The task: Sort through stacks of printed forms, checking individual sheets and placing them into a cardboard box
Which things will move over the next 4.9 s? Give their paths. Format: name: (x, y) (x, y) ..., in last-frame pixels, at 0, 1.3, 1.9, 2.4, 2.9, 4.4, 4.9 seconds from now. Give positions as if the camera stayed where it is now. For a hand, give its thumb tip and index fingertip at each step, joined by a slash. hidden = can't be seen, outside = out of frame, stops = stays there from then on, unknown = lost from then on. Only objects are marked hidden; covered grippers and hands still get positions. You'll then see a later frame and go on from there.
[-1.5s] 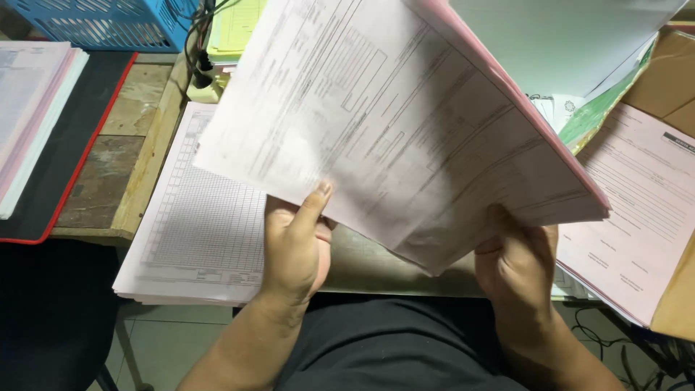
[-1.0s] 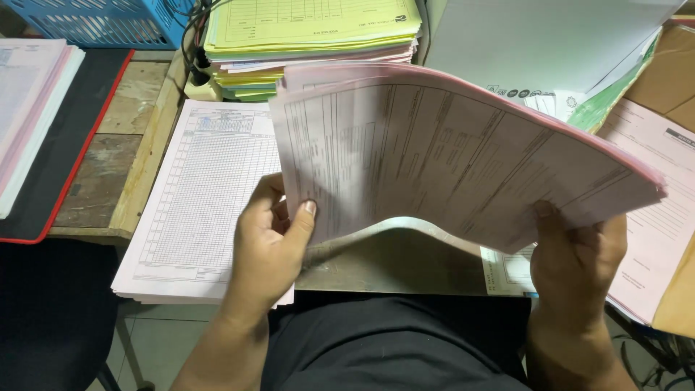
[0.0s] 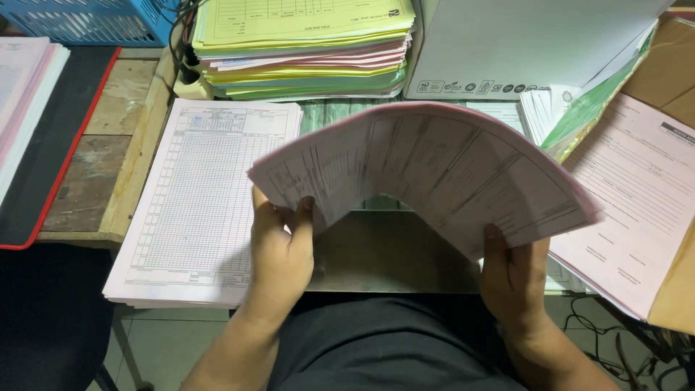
stack of pink printed forms: (418, 157) (423, 163) (391, 214) (436, 180) (414, 173) (443, 106) (442, 108)
left hand: (309, 203)/(287, 186) (302, 209)/(283, 186) (302, 227)/(312, 184) (296, 212)/(263, 172) (293, 200)/(274, 175) (354, 199)/(322, 204) (339, 169)/(314, 151)
right hand: (495, 234)/(518, 209) (495, 233)/(526, 206) (465, 227)/(468, 186) (519, 225)/(552, 198) (522, 211)/(528, 204) (502, 202)/(519, 178) (500, 190)/(545, 146)

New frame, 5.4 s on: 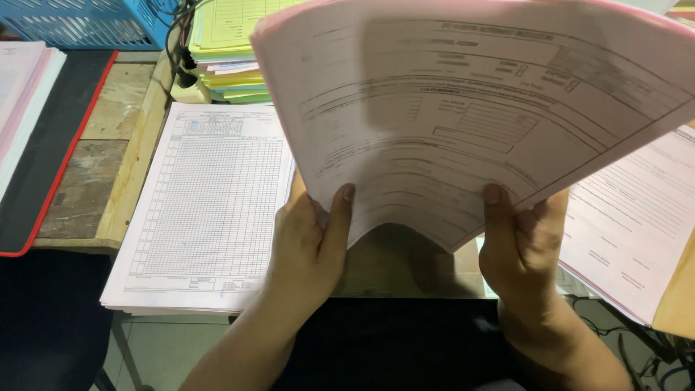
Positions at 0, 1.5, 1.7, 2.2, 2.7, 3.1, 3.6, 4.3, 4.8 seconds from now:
stack of pink printed forms: (434, 114) (393, 204) (419, 171) (417, 164) (417, 173) (419, 170) (415, 169) (419, 263) (418, 255)
left hand: (347, 191)/(333, 229) (270, 225)/(263, 220) (296, 224)/(282, 213) (309, 220)/(279, 200) (297, 215)/(279, 202) (300, 214)/(283, 196) (298, 208)/(283, 185) (276, 273)/(283, 227) (291, 273)/(297, 240)
right hand: (497, 191)/(526, 155) (498, 224)/(524, 193) (515, 221)/(522, 230) (508, 221)/(522, 226) (513, 216)/(522, 207) (514, 214)/(535, 202) (511, 209)/(534, 191) (550, 241)/(561, 219) (558, 242)/(567, 187)

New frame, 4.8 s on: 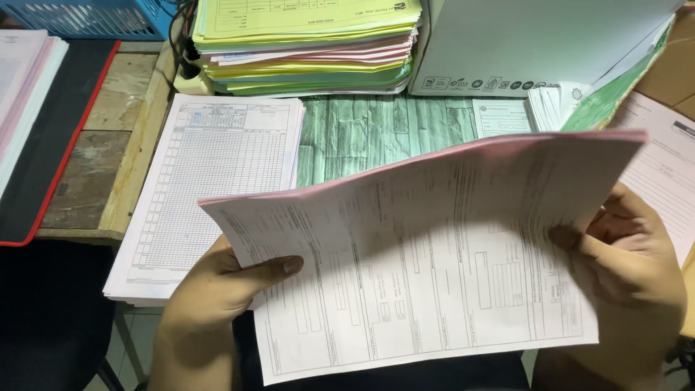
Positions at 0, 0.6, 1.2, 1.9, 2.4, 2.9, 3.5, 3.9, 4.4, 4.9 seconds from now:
stack of pink printed forms: (424, 250) (436, 159) (493, 134) outside (624, 212) (639, 214) (646, 215) (640, 215) (632, 211) (636, 205)
open cardboard box: (652, 109) (652, 109) (652, 109) (652, 109) (652, 109) (652, 109) outside outside outside (687, 189)
pink forms with black title label: (665, 174) (665, 174) (665, 174) (665, 174) (665, 174) (665, 174) (665, 174) outside outside outside
left hand: (295, 266)/(301, 233) (325, 223)/(323, 196) (327, 248)/(347, 220) (534, 284)/(560, 283) (517, 241)/(524, 244) (533, 258)/(492, 200) (552, 297)/(533, 178) (558, 292)/(543, 183) (522, 280)/(530, 181) (526, 248)/(538, 184)
right hand: (565, 239)/(576, 183) (551, 242)/(495, 166) (506, 208)/(534, 150) outside outside outside (668, 353)/outside (626, 347)/(686, 299) (574, 342)/(670, 321) (587, 325)/(653, 310)

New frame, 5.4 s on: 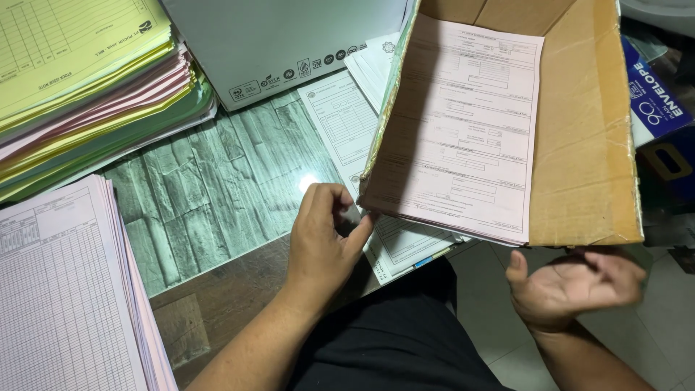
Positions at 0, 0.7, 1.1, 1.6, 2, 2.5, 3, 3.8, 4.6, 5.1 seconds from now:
stack of pink printed forms: (462, 133) (462, 133) (461, 128) (458, 124) (457, 125) (466, 114) (466, 104) (465, 112) (434, 154) (434, 154)
pale docket form sheets: hidden hidden hidden hidden hidden (445, 216) (429, 187) (413, 300) (400, 334) (562, 300)
left hand: (363, 218)/(351, 207) (399, 230)/(371, 248) (406, 237)/(418, 232) (406, 221)/(410, 232) (404, 221)/(410, 233) (418, 217)/(424, 213) (422, 214)/(420, 230) outside outside outside
right hand: (524, 249)/(601, 261) (490, 270)/(503, 267) (449, 229)/(450, 206) (447, 225)/(446, 205) (450, 213)/(440, 203) (454, 201)/(455, 194) (480, 175)/(475, 181) (479, 191)/(465, 198) (476, 333)/(448, 316) (665, 257)/(658, 227)

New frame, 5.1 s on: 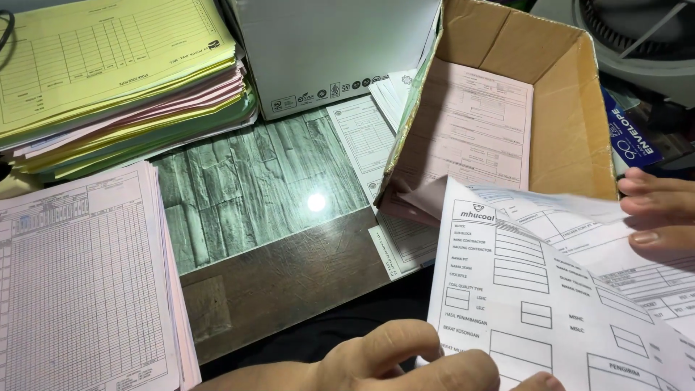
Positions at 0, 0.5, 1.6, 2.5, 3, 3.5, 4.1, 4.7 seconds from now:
pale docket form sheets: (554, 288) (531, 286) (467, 167) (464, 149) (463, 153) (461, 155) (469, 157) (458, 173)
open cardboard box: (500, 125) (500, 125) (500, 125) (500, 125) (506, 141) (499, 145) (492, 143) (500, 140)
left hand: (481, 383)/(549, 377) (541, 371)/(517, 359) (412, 226)/(416, 230) (401, 227)/(376, 178) (398, 215)/(384, 169) (391, 214)/(384, 171) (395, 201)/(387, 165) (398, 204)/(377, 168)
right hand: (641, 270)/(633, 241) (617, 257)/(607, 237) (482, 293)/(475, 265) unknown

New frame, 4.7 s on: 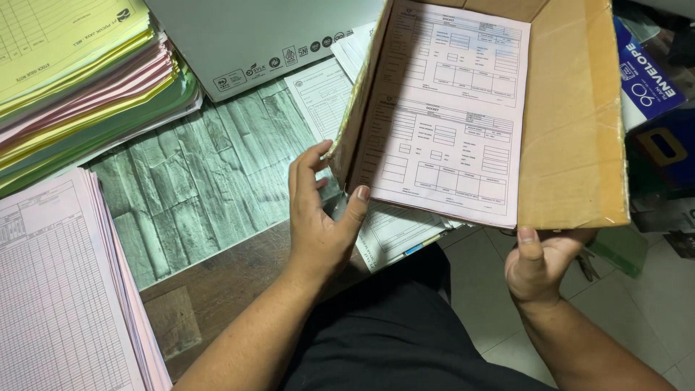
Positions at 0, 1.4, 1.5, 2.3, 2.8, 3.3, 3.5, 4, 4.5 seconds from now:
open cardboard box: (478, 106) (298, 215) stops
batch of pink grid forms: (57, 293) (57, 293) (57, 293) (59, 308) (63, 304) (119, 291) (163, 265) (268, 207) (279, 181)
left hand: (365, 191)/(340, 147) outside outside outside outside (145, 372)/(139, 363) (204, 351)/(210, 315) (31, 342)/outside (112, 358)/(14, 342)
right hand: (521, 229)/(577, 186) (306, 300)/(291, 282) (307, 297)/(293, 282) (308, 295)/(293, 283) (306, 296)/(291, 285) (251, 381)/(210, 313) (243, 339)/(224, 260) (343, 213)/(338, 186) (339, 234)/(356, 174)

